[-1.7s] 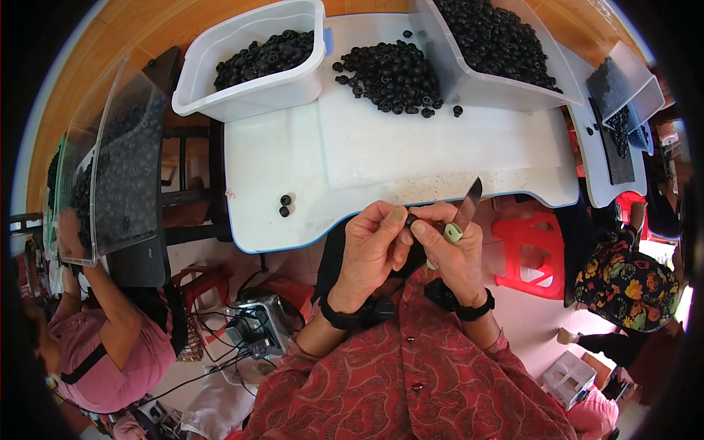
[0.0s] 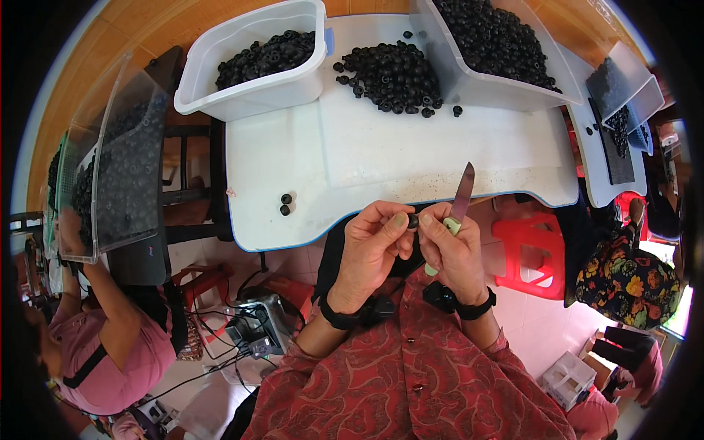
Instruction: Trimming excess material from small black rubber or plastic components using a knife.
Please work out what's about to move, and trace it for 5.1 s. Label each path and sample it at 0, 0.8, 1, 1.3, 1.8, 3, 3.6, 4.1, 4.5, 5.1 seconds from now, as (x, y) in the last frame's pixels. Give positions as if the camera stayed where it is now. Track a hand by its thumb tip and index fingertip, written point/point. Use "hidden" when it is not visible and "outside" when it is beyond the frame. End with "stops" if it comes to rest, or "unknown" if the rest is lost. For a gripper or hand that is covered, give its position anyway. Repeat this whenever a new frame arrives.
green-handled knife: (453, 222) (462, 218) (468, 214) (481, 212) (485, 212) (470, 212) (462, 213) (458, 213) (454, 214) (413, 224)
small black rubber cap: (456, 110) (456, 110) (456, 110) (456, 110) (455, 103) (433, 204) (424, 208) (422, 213) (416, 208) (403, 206)
left hand: (401, 217)/(409, 209) (269, 74)/(275, 70) (345, 103)/(345, 100) (438, 124)/(433, 117) (464, 126)/(456, 114) (422, 205)/(427, 191) (416, 209)/(423, 195) (417, 219)/(421, 205) (409, 210)/(416, 197) (386, 200)/(398, 196)
right hand: (428, 217)/(424, 224) (437, 213)/(432, 218) (444, 209)/(439, 213) (460, 205)/(456, 210) (466, 204)/(463, 210) (445, 204)/(439, 209) (441, 205)/(433, 214) (437, 206)/(431, 217) (432, 205)/(428, 215) (417, 224)/(412, 196)

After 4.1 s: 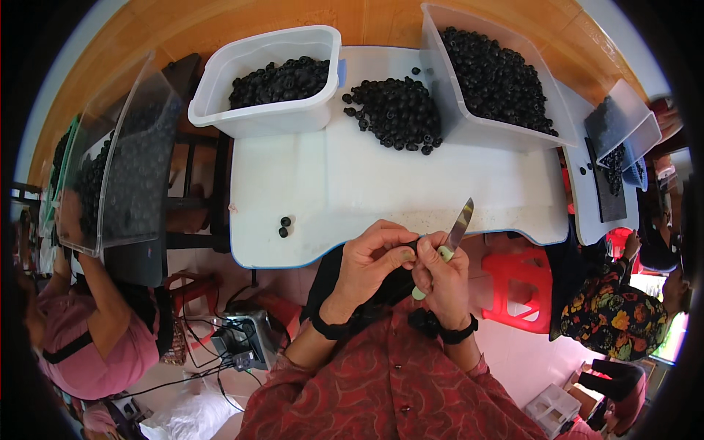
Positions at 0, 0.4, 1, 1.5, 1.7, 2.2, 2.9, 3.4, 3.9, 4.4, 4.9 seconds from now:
green-handled knife: (448, 249) (444, 249) (404, 256) (405, 257) (405, 257) (412, 238) (437, 255) (434, 257) (402, 261) (399, 260) (422, 251)
small black rubber cap: (414, 246) (407, 241) (395, 238) (401, 241) (401, 240) (402, 268) (393, 252) (392, 249) (394, 246) (394, 246) (395, 261)
left hand: (408, 251)/(413, 238) (402, 242)/(410, 231) (381, 231)/(393, 228) (385, 237)/(395, 233) (386, 240)/(393, 239) (389, 262)/(397, 262) (386, 245)/(389, 246) (381, 239)/(387, 244) (380, 243)/(387, 241) (381, 245)/(388, 241) (386, 254)/(395, 261)
right hand: (428, 241)/(421, 250) (423, 239)/(419, 248) (408, 255)/(406, 229) (406, 252)/(410, 228) (408, 253)/(411, 228) (416, 252)/(417, 232) (406, 249)/(405, 254) (410, 251)/(401, 250) (404, 259)/(401, 235) (399, 260)/(403, 233) (415, 248)/(417, 231)

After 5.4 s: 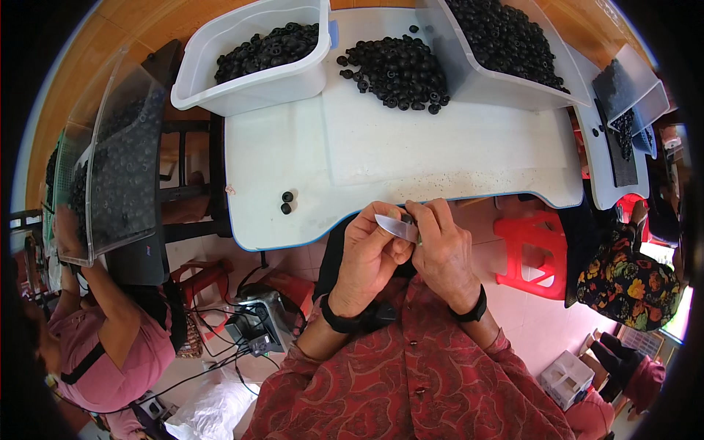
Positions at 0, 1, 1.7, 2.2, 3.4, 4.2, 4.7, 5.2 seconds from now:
green-handled knife: (412, 233) (448, 225) (432, 226) (445, 227) (452, 224) (410, 233) stops
right hand: (417, 227)/(414, 205) (415, 223)/(414, 207) (404, 218)/(412, 219) (411, 220)/(414, 210) (426, 216)/(421, 220) (414, 226)/(415, 197) stops

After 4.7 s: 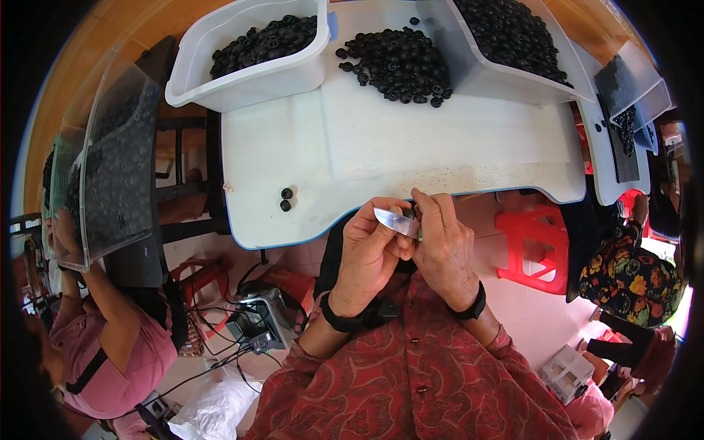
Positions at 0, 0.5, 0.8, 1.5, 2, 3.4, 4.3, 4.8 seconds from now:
green-handled knife: (414, 229) (412, 228) (434, 206) (441, 227) (430, 230) (420, 204) (420, 236) (431, 224)
small black rubber cap: (407, 213) (407, 214) (409, 222) (400, 210) (397, 209) (407, 228) (393, 209) (392, 209)
left hand: (388, 209)/(406, 209) (388, 214)/(402, 210) (394, 219)/(404, 212) (389, 207)/(395, 204) (386, 207)/(391, 206) (391, 219)/(399, 215) (381, 205)/(388, 204) (379, 203)/(386, 203)
right hand: (412, 226)/(420, 191) (415, 223)/(421, 191) (436, 210)/(438, 188) (407, 217)/(409, 207) (403, 218)/(414, 212) (422, 208)/(427, 194) (403, 219)/(405, 212) (401, 218)/(410, 213)

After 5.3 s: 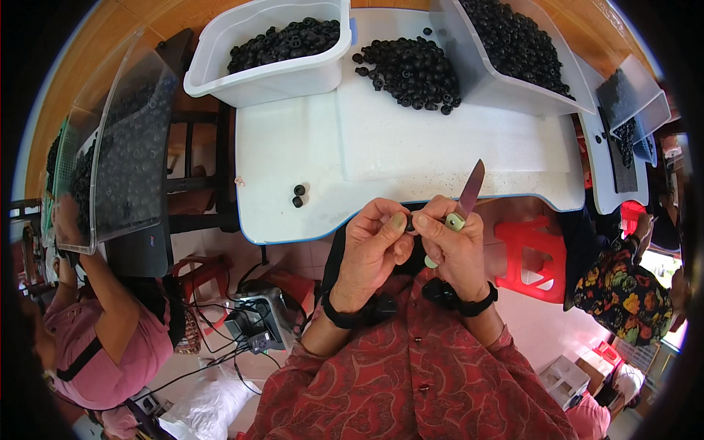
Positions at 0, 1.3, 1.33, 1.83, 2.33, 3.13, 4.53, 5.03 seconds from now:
green-handled knife: (458, 218) (428, 231) (428, 230) (426, 239) (424, 240) (437, 223) (445, 207) (449, 207)
left hand: (397, 216)/(402, 212) (394, 214)/(404, 210) (394, 214)/(404, 210) (395, 215)/(403, 214) (386, 209)/(400, 214) (385, 197)/(397, 202) (311, 46)/(319, 37) (293, 46)/(295, 36)
right hand: (422, 216)/(420, 220) (406, 231)/(414, 242) (406, 232)/(414, 242) (404, 233)/(413, 244) (399, 236)/(410, 240) (413, 223)/(415, 232) (426, 205)/(428, 210) (429, 202)/(433, 214)

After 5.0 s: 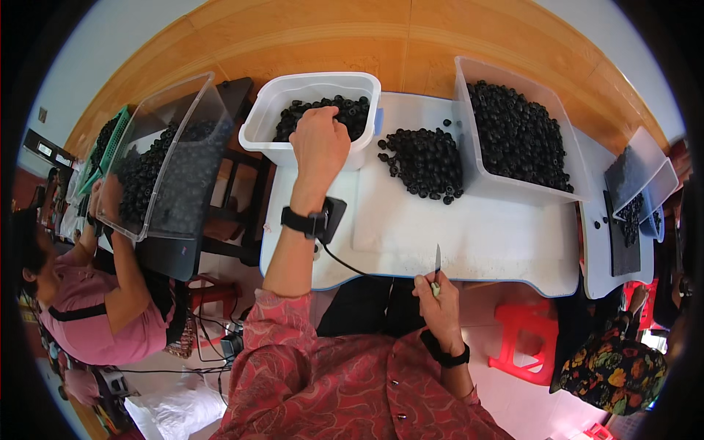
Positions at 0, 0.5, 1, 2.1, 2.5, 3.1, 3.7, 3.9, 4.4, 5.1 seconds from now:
green-handled knife: (437, 284) (439, 281) (437, 282) (443, 280) (440, 283) (446, 288) (455, 285) (455, 286) (448, 293) (420, 293)
small black rubber cap: hidden hidden hidden (407, 235) (406, 256) (413, 271) (421, 280) stops
left hand: (332, 124)/(336, 115) (395, 175)/(397, 151) (401, 196)/(405, 187) (406, 243)/(408, 227) (397, 260)/(405, 245) (409, 279)/(415, 258) (417, 284)/(423, 269) (417, 283)/(423, 268) (408, 276)/(415, 266) (408, 281)/(416, 270)
right hand: (420, 277)/(422, 287) (422, 275)/(424, 284) (421, 276)/(423, 285) (428, 272)/(427, 281) (423, 275)/(424, 282) (429, 277)/(424, 280) (435, 277)/(428, 286) (437, 278)/(428, 287) (433, 283)/(431, 279) (423, 294)/(425, 271)

